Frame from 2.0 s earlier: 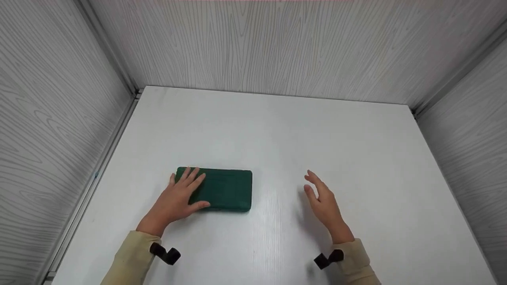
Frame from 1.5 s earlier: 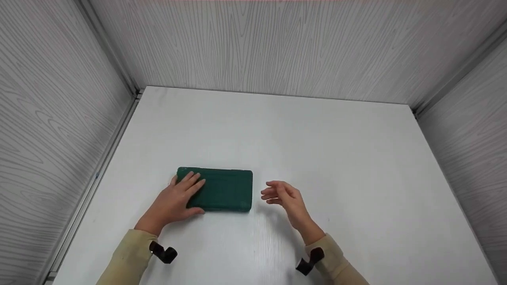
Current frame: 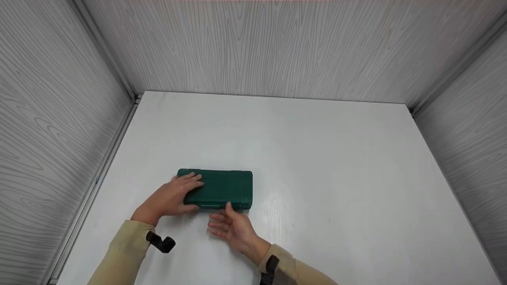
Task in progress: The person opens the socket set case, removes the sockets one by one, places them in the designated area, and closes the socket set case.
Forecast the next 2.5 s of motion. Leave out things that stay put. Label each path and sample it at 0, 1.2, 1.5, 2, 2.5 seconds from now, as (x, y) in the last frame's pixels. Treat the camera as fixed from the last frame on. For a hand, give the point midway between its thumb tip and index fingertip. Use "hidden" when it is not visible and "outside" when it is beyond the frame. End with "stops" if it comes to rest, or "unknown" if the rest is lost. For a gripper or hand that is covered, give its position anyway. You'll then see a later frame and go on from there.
right hand: (219, 203) (217, 208) (217, 205) (235, 200) (238, 191)

